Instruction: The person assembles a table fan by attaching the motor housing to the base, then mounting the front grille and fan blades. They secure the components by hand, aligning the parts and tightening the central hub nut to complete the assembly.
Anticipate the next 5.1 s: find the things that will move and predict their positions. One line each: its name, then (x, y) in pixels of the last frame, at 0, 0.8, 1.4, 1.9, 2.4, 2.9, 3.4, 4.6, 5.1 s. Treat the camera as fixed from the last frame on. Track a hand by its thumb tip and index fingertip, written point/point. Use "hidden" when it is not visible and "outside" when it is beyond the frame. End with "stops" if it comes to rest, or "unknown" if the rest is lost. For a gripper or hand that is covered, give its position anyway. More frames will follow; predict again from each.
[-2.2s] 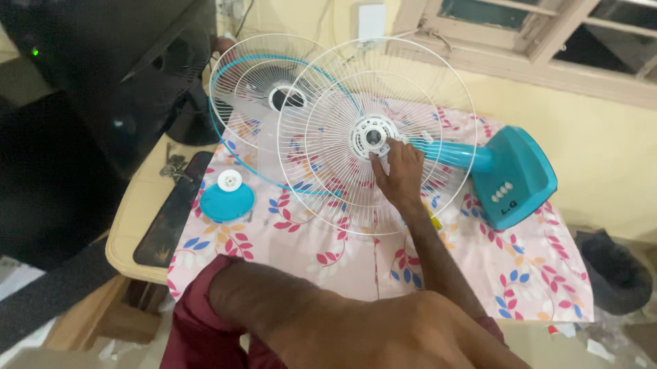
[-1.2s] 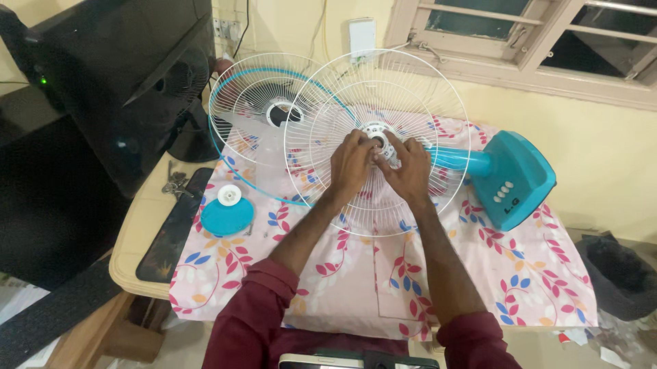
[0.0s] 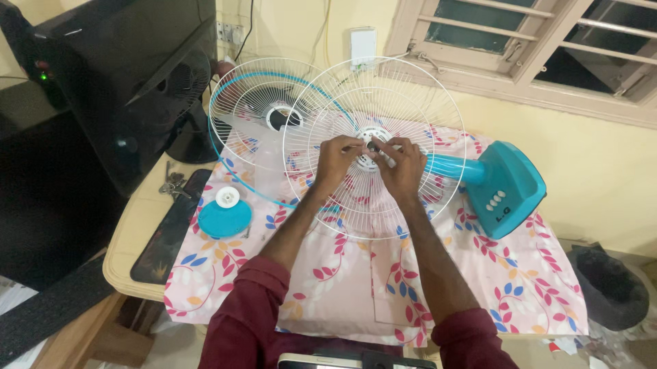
translucent three-blade fan propeller: (261, 139) (262, 138) (269, 113) (270, 123) (325, 123) (335, 131) (341, 136) (343, 141) (356, 148)
left hand: (364, 147)/(364, 140) (278, 159)/(256, 149) (263, 139)/(256, 124) (260, 143)/(248, 138) (307, 145)/(304, 132) (318, 151)/(315, 140) (325, 159)/(323, 147) (335, 166)/(332, 151) (346, 173)/(344, 155)
right hand: (370, 157)/(374, 140) (372, 159)/(374, 140) (372, 163)/(376, 141) (372, 166)/(382, 142) (373, 171)/(388, 145) (374, 171)/(389, 145) (372, 175)/(383, 146) (370, 178)/(381, 152) (373, 186)/(382, 159)

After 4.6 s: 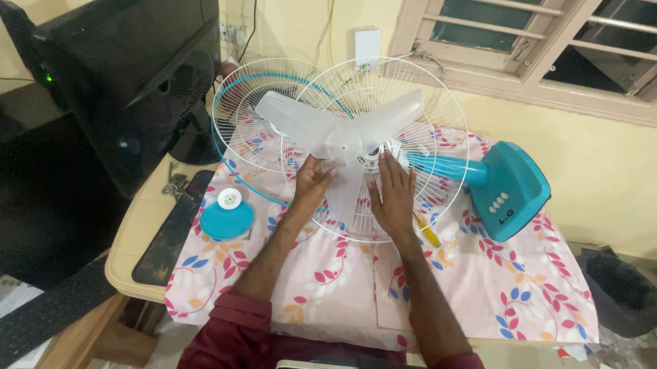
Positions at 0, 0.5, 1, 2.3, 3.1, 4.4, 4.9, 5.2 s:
translucent three-blade fan propeller: (343, 146) (356, 152) (365, 155) (379, 146) (375, 149) stops
left hand: (336, 171)/(332, 155) (347, 177)/(344, 159) (357, 184)/(350, 159) (368, 176)/(362, 154) (370, 175)/(369, 162) (366, 172)/(363, 165) (363, 169)/(363, 162) (361, 167)/(352, 172)
right hand: (371, 183)/(382, 156) (374, 190)/(383, 162) (386, 191)/(394, 160) (381, 179)/(409, 155) (382, 179)/(405, 154) (377, 183)/(382, 157) stops

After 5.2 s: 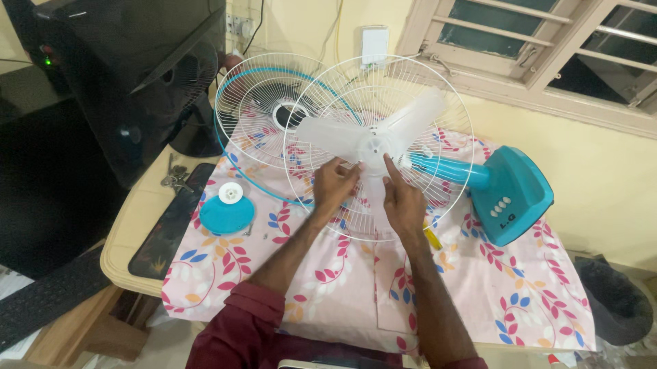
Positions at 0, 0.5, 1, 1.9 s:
translucent three-blade fan propeller: (378, 149) (378, 146) (389, 129) (377, 124)
left hand: (367, 165)/(356, 171) (309, 158)/(282, 143) (319, 162)/(299, 117) (305, 167)/(292, 129)
right hand: (386, 180)/(388, 155) (368, 176)/(385, 147) (382, 157)/(399, 125) (353, 148)/(383, 120)

